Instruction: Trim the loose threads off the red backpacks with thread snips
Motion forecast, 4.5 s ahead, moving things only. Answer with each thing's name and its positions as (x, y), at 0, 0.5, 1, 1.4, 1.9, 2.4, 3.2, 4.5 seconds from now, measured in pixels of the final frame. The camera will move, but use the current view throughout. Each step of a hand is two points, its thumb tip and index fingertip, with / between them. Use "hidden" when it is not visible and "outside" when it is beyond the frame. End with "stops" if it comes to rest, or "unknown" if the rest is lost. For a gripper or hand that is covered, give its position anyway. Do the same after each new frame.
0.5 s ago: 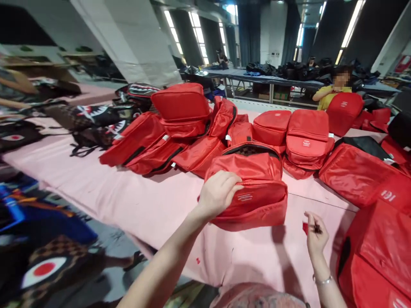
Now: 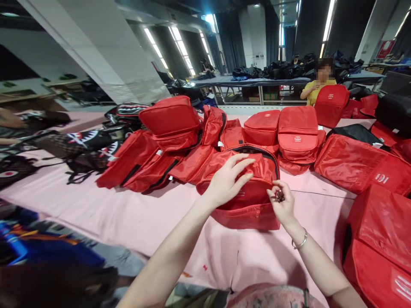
red inside-out backpack: (244, 190) (249, 193) (248, 189) (246, 191) (247, 189) (246, 191) (240, 197) (237, 202)
thread snips: (279, 195) (287, 192) (277, 189) (274, 190) (274, 189) (280, 185) (266, 172) (275, 189)
left hand: (251, 176)/(254, 163) (265, 173)/(257, 174) (264, 174)/(255, 176) (263, 174)/(254, 175) (264, 174)/(255, 175) (236, 167)/(236, 164) (242, 176)/(242, 180) (215, 188)/(219, 185)
right hand: (269, 192)/(271, 184) (279, 195)/(282, 188) (281, 192)/(279, 193) (279, 191)/(278, 194) (279, 190)/(278, 193) (270, 190)/(270, 181) (265, 178)/(264, 170) (274, 190)/(271, 184)

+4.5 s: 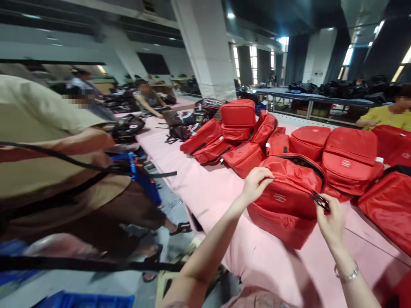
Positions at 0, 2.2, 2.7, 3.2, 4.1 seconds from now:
red inside-out backpack: (284, 198) (280, 200) (271, 196) (281, 226) (277, 232)
thread snips: (320, 202) (307, 254) (307, 239) (339, 262) (341, 264)
left hand: (270, 180)/(273, 178) (267, 234)/(252, 214) (267, 231)/(266, 224) unknown
right hand: (319, 203)/(318, 196) (300, 244)/(301, 233) (302, 233)/(299, 225) (334, 255)/(331, 247) (331, 259)/(331, 261)

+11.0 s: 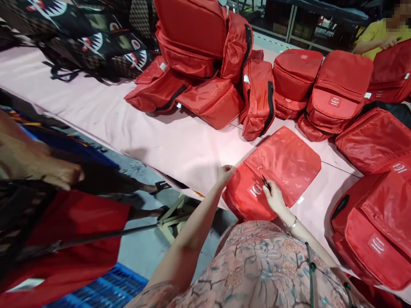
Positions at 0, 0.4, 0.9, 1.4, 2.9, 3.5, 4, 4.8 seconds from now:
red inside-out backpack: (273, 175) (275, 174) (274, 173) (274, 175) (264, 153) (265, 153) (265, 153) (266, 156)
thread snips: (266, 183) (255, 178) (242, 173) hidden (303, 164) (294, 158) (289, 156) (316, 185)
left hand: (235, 169)/(236, 172) (236, 172)/(236, 174) (236, 171)/(237, 173) (236, 177)/(236, 179) (281, 159)/(279, 154) (281, 156)/(282, 157) (282, 156)/(282, 157) unknown

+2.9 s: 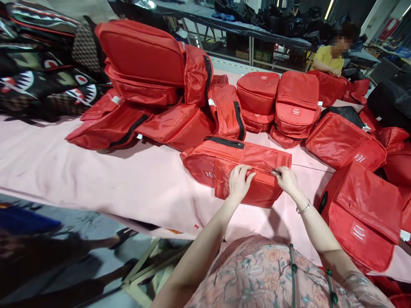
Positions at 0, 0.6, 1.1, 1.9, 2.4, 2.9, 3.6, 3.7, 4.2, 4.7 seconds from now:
red inside-out backpack: (236, 169) (238, 169) (237, 169) (242, 172) (230, 187) (228, 185) (238, 187) stops
thread snips: (277, 172) (266, 169) (261, 167) (293, 189) (292, 189) (287, 198) (289, 189) (289, 188) (291, 187) (223, 191)
right hand: (274, 171)/(275, 173) (271, 168)/(268, 167) (268, 168)/(266, 169) (290, 187)/(290, 183) (286, 188)/(283, 185) (279, 199)/(281, 190) (281, 191)/(287, 182) (281, 191)/(287, 182) (280, 190)/(288, 182) (223, 195)/(224, 190)

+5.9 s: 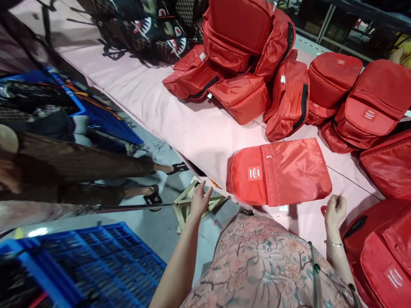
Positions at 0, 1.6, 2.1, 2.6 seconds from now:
red inside-out backpack: (279, 174) (284, 190) (279, 187) (270, 175)
thread snips: (336, 204) hidden (352, 198) (334, 200)
left hand: (212, 186)/(209, 182) (225, 186)/(220, 168) (216, 160)/(217, 152) (227, 180)/(225, 180)

